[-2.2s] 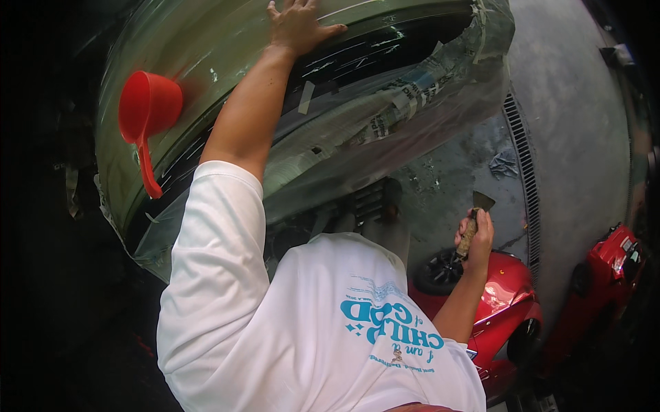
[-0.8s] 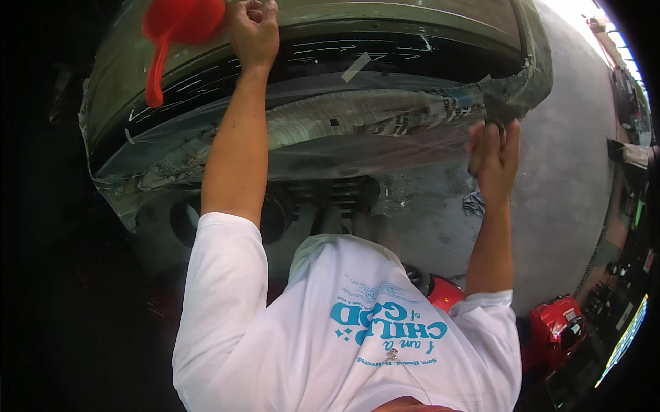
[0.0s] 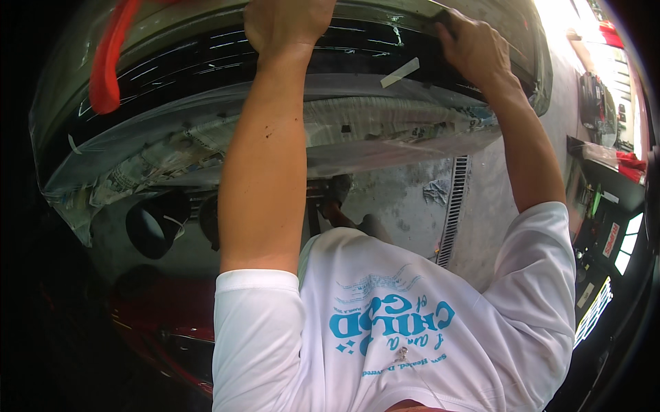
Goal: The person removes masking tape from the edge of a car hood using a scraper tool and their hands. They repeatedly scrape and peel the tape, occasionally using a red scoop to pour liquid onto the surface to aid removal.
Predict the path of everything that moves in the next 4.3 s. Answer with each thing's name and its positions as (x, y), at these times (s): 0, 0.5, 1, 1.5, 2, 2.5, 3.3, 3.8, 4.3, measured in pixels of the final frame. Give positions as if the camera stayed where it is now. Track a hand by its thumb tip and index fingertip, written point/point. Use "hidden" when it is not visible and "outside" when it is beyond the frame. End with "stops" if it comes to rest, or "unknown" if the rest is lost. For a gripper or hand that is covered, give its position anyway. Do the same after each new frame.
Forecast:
metal scraper with wooden handle: (445, 22) (430, 17) (435, 17) (472, 35) (445, 26) (442, 19) (438, 21) (461, 31) (446, 25)
right hand: (445, 28)/(452, 22) (425, 23)/(434, 18) (429, 23)/(440, 22) (459, 32)/(469, 34) (438, 28)/(450, 28) (431, 22)/(442, 22) (428, 22)/(443, 24) (451, 30)/(463, 32) (434, 26)/(450, 29)

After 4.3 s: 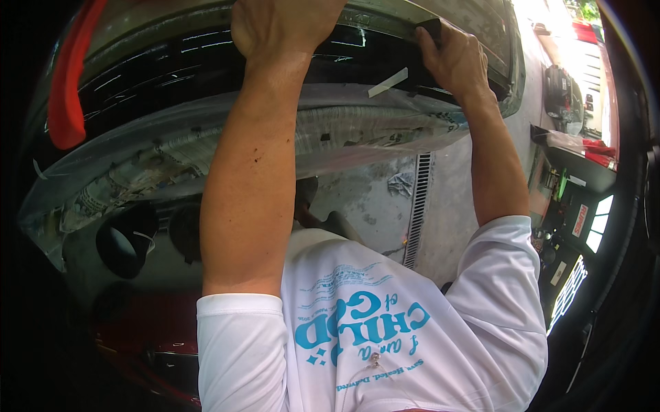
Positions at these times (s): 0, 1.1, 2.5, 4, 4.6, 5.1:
metal scraper with wooden handle: (431, 31) (449, 40) (446, 38) (444, 36) (447, 43) (454, 41)
right hand: (419, 32)/(434, 35) (437, 34)/(448, 34) (436, 39)/(446, 39) (432, 36)/(445, 38) (439, 41)/(450, 42) (441, 39)/(454, 42)

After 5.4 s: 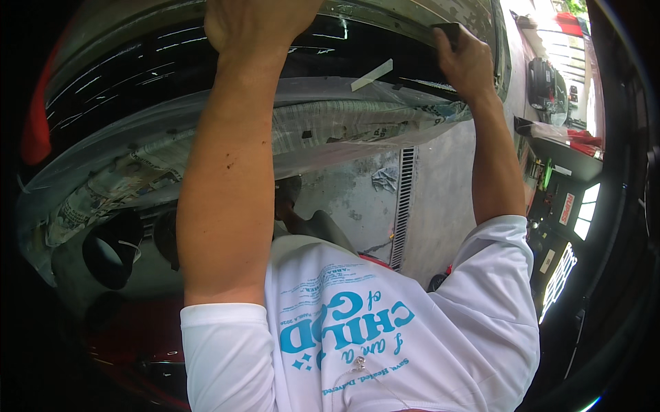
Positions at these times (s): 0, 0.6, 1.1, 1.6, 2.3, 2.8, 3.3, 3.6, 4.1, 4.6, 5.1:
metal scraper with wooden handle: (449, 34) (439, 28) (423, 26) (407, 14) (420, 21) (412, 20) (420, 19) (424, 25) (412, 21) (408, 20) (414, 21)
right hand: (435, 30)/(444, 34) (426, 28)/(435, 27) (411, 27)/(424, 28) (394, 19)/(409, 21) (409, 24)/(423, 25) (397, 22)/(415, 30) (404, 19)/(422, 27) (411, 26)/(429, 32) (401, 23)/(415, 27) (400, 21)/(412, 21) (409, 24)/(412, 18)

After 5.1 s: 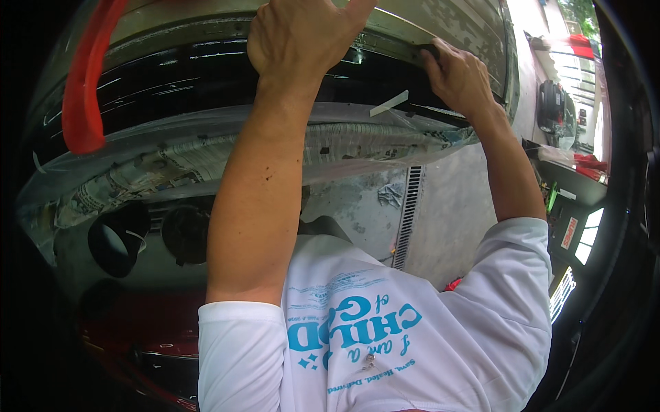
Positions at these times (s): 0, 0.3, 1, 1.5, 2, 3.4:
metal scraper with wooden handle: (430, 51) (438, 62) (445, 61) (490, 200) (440, 259) (439, 264)
left hand: outside outside outside (350, 14)/outside (454, 59)/(402, 36) (458, 243)/(450, 243)
right hand: (425, 55)/(428, 49) (438, 62)/(442, 57) (440, 62)/(450, 69) (496, 180)/(486, 190) (452, 241)/(444, 246) (445, 260)/(442, 258)

